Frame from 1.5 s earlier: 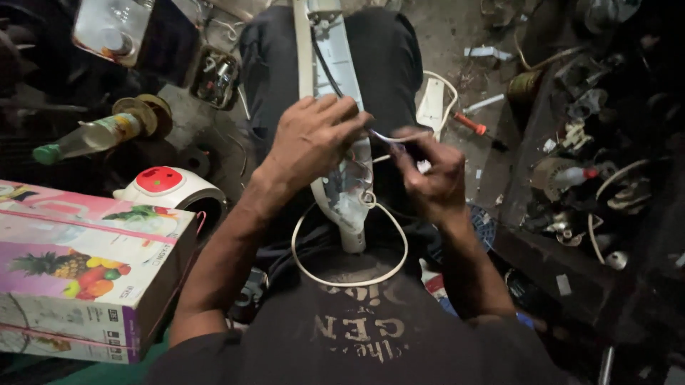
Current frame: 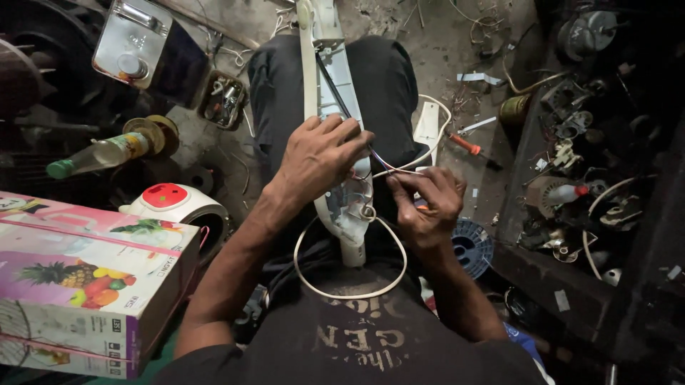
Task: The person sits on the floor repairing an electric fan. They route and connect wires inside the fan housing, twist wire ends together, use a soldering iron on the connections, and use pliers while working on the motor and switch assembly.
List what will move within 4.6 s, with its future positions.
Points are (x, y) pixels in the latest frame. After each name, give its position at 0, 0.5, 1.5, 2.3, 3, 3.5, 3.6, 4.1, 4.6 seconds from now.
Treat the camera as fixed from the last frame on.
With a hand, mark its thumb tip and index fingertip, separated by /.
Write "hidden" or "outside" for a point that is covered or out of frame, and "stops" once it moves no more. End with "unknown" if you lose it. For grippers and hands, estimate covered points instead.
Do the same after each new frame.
white plastic fan housing with wiring: (335, 128) (336, 131) (339, 147) (337, 152) (327, 166) (319, 161) stops
left hand: (372, 146)/(365, 141) (371, 147)/(367, 140) (369, 192)/(370, 195) (332, 201)/(317, 186) (318, 222)/(313, 170) (303, 204)/(303, 176) (302, 209)/(315, 176) (305, 216)/(314, 210) (294, 216)/(312, 186)
right hand: (386, 179)/(390, 179) (390, 192)/(396, 193) (379, 205)/(386, 195) (360, 185)/(366, 181) (333, 180)/(336, 182) (344, 195)/(331, 182) (345, 187)/(331, 173) (317, 185)/(321, 186) (326, 179)/(331, 177)

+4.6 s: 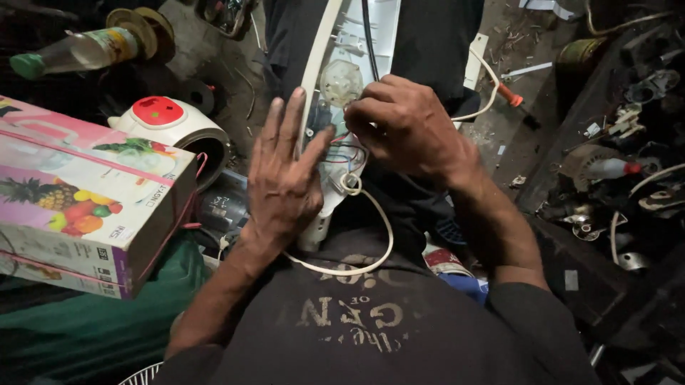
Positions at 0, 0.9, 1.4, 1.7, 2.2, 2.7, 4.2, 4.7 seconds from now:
left hand: (305, 163)/(331, 129) (308, 160)/(320, 160) (308, 161)/(320, 160) (307, 161)/(320, 162) (308, 162)/(318, 162) (309, 160)/(319, 163) (301, 159)/(279, 119) (335, 167)/(330, 147)
right hand: (350, 122)/(356, 120) (345, 132)/(343, 133) (343, 133)/(346, 138) (338, 134)/(345, 137) (335, 130)/(344, 138) (336, 133)/(347, 139) (340, 139)/(351, 140) (342, 134)/(349, 133)

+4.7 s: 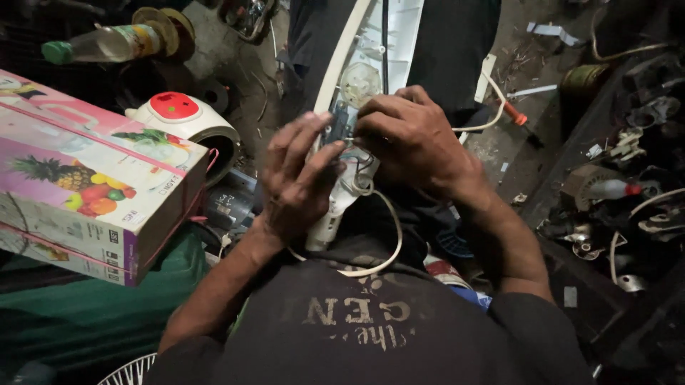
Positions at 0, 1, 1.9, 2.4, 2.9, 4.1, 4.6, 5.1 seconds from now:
white plastic fan housing with wiring: (356, 101) (360, 88) (361, 77) (360, 76) (358, 75) (354, 93) stops
left hand: (346, 163)/(343, 143) (347, 130)/(345, 123) (344, 126)/(338, 105) (340, 123)/(341, 109) (335, 124)/(328, 104) (340, 149)/(315, 94) (346, 154)/(325, 97) (345, 157)/(323, 97)
right hand: (355, 132)/(362, 132) (361, 133)/(365, 129) (353, 118)/(352, 121) (353, 116)/(350, 121) (349, 114)/(348, 122) (344, 117)/(362, 127) (356, 136)/(369, 131) (349, 134)/(371, 136)

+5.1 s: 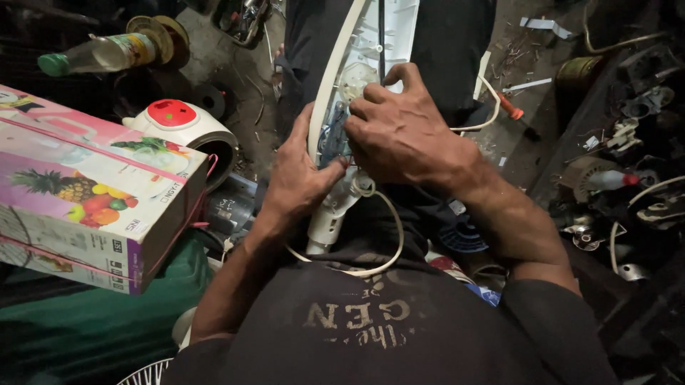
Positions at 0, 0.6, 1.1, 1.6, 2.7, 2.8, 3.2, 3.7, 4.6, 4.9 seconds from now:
left hand: (346, 159)/(323, 100) (346, 158)/(321, 99) (343, 158)/(327, 102) (341, 160)/(321, 103) (322, 141)/(305, 103) (320, 137)/(305, 103) (335, 142)/(327, 123) (351, 150)/(342, 136) (347, 150)/(349, 139) (348, 153)/(343, 137)
right hand: (349, 136)/(371, 137) (354, 127)/(362, 136) (353, 128)/(365, 140) (358, 138)/(348, 137) (399, 151)/(393, 139) (408, 148)/(403, 130) (398, 140)/(416, 117) (374, 165)/(370, 151) (354, 158)/(357, 159) (356, 154)/(355, 159)

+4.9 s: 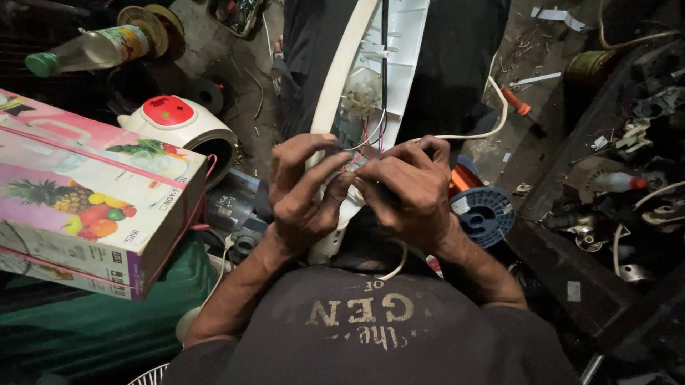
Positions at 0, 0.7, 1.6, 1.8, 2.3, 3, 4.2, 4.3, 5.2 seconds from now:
left hand: (351, 171)/(345, 155) (345, 181)/(340, 159) (348, 173)/(344, 172) (342, 177)/(334, 182) (330, 176)/(342, 164) (337, 183)/(351, 147) (331, 185)/(347, 163) (331, 184)/(346, 163) (331, 179)/(333, 153)
right hand: (359, 171)/(358, 177) (368, 169)/(366, 175) (363, 183)/(369, 185) (352, 173)/(360, 173) (365, 198)/(359, 191) (379, 135)/(376, 126) (358, 134)/(365, 140) (354, 136)/(361, 137) (357, 136)/(356, 137)

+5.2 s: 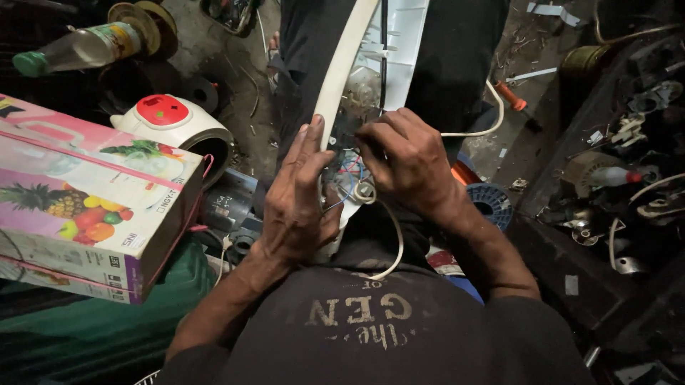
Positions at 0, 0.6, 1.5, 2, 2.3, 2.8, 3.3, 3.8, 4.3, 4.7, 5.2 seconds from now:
white plastic fan housing with wiring: (359, 109) (358, 109) (367, 118) (374, 126) (373, 125) (379, 116) stops
left hand: (333, 179)/(335, 155) (334, 178)/(335, 157) (343, 189)/(306, 138) (357, 189)/(338, 158) (373, 195)/(365, 164) (394, 167)/(397, 154) (397, 166)/(397, 158) (399, 165)/(403, 159) (408, 160)/(411, 156) (408, 160)/(411, 158) (410, 150)/(408, 156)
right hand: (358, 136)/(357, 137) (355, 136)/(357, 136) (345, 177)/(352, 169) (381, 143)/(386, 141) (404, 146)/(401, 141) (477, 127)/(481, 111) (396, 177)/(411, 174) (400, 170)/(404, 167) (414, 164)/(421, 166) (417, 160)/(420, 156) (415, 155)/(406, 156)

